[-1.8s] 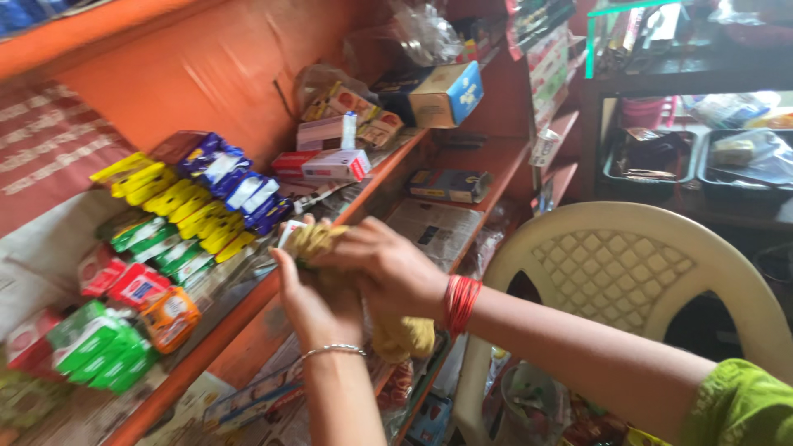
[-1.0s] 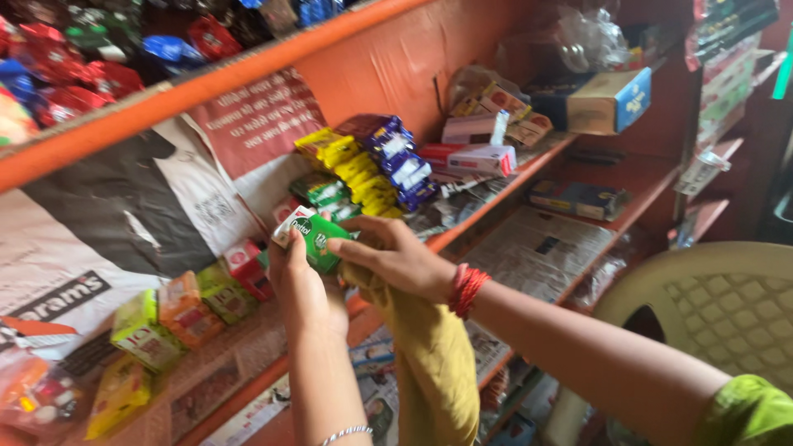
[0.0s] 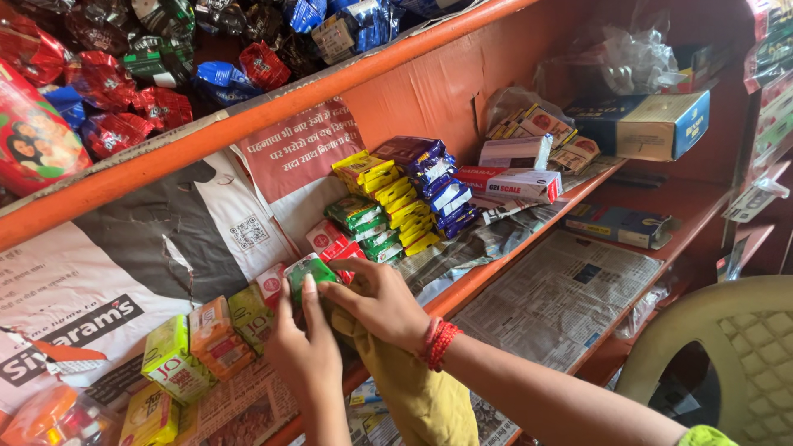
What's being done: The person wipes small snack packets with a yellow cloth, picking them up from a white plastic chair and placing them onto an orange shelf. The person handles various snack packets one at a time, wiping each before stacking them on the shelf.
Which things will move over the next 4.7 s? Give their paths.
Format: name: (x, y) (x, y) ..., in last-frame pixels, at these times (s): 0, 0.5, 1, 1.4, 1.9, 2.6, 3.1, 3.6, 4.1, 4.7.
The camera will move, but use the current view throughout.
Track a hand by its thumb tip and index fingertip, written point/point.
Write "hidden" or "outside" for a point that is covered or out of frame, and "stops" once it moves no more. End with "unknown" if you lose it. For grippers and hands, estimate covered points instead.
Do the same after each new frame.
yellow cloth: (415, 384) (413, 388) (423, 388) (485, 396) (739, 380) (741, 421) outside (719, 395) (701, 376) (740, 370)
green Dettol soap packet: (310, 275) (310, 275) (315, 278) (325, 305) stops
green Dettol soap packet: hidden hidden hidden hidden hidden (714, 390) (690, 412) (676, 394) (672, 365) (636, 336)
left hand: (311, 284)/(285, 275) (316, 286)/(297, 281) (322, 297)/(291, 288) (418, 325)/(400, 295) (697, 328)/(677, 291) (731, 413)/(729, 396) (700, 424)/(674, 413) (687, 401)/(681, 400) (672, 368)/(679, 367) (623, 322)/(653, 315)
right hand: (325, 287)/(329, 264) (331, 295)/(342, 275) (334, 305)/(338, 265) (409, 319)/(404, 268) (679, 307)/(673, 278) (730, 412)/(728, 405) (716, 422)/(722, 410) (721, 394)/(723, 384) (701, 376)/(702, 363) (675, 344)/(676, 318)

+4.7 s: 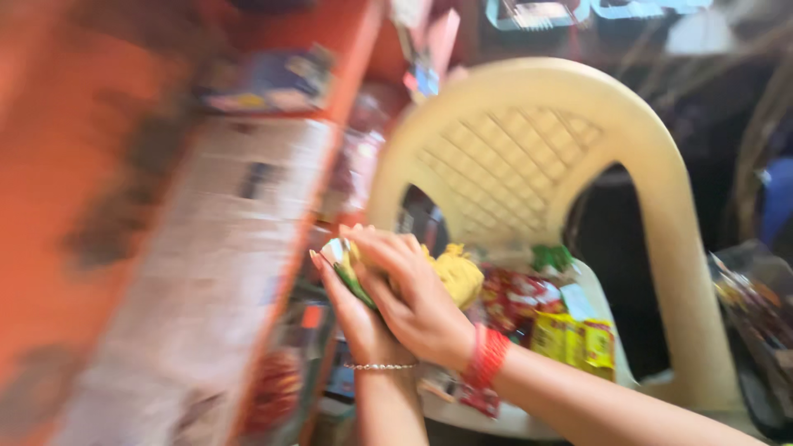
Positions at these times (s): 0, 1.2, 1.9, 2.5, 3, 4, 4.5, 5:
yellow cloth: (444, 275) hidden outside hidden hidden (413, 290) (511, 235) (531, 237)
green Dettol soap packet: (344, 266) hidden outside outside stops

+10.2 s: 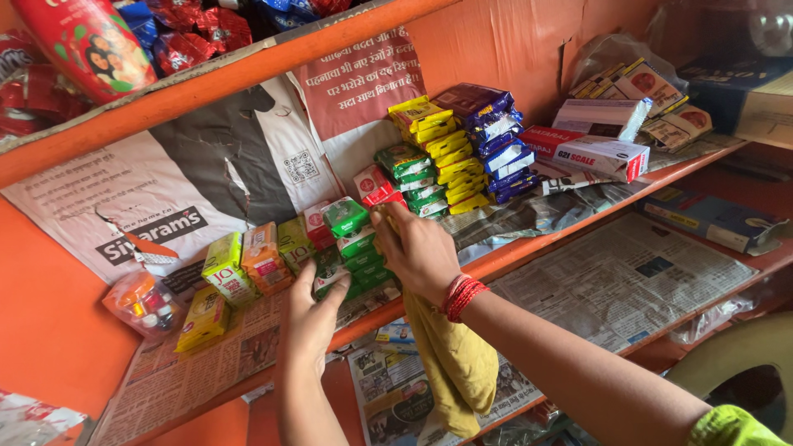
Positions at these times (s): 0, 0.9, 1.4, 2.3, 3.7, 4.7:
yellow cloth: (449, 347) (477, 353) (688, 344) outside outside outside
green Dettol soap packet: (328, 271) (368, 264) stops
left hand: (349, 274)/(322, 252) (388, 277)/(348, 264) (647, 299)/(629, 277) outside (778, 396)/outside (751, 336)/(770, 318)
right hand: (374, 221)/(384, 224) (415, 229)/(414, 222) (663, 271)/(667, 249) outside outside (786, 343)/(774, 302)

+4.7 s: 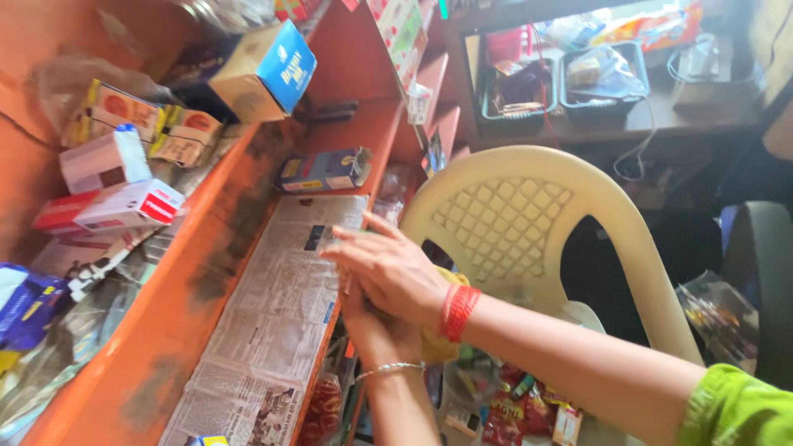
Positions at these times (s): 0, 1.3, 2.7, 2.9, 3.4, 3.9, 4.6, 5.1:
yellow cloth: (440, 322) outside outside outside outside outside outside outside
left hand: (352, 272)/(357, 247) outside outside outside outside outside outside outside
right hand: (360, 267)/(329, 247) outside outside outside outside outside outside outside

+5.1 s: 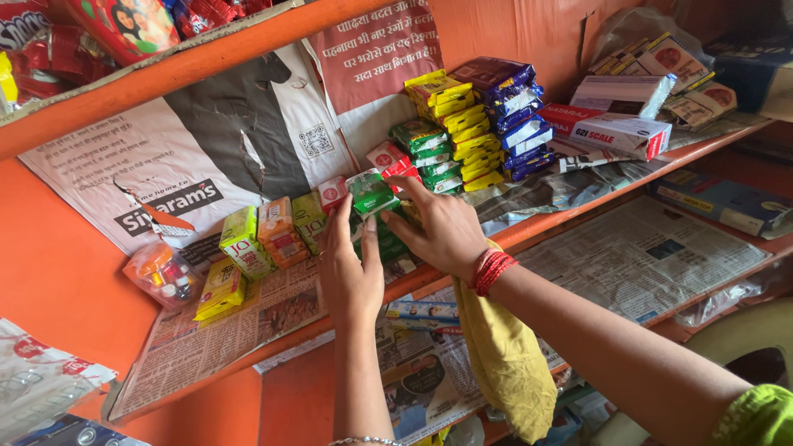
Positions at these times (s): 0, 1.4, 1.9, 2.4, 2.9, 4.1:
yellow cloth: (506, 353) outside outside outside outside outside
left hand: (371, 221)/(347, 194) outside outside outside outside outside
right hand: (385, 219)/(391, 179) outside outside outside outside outside

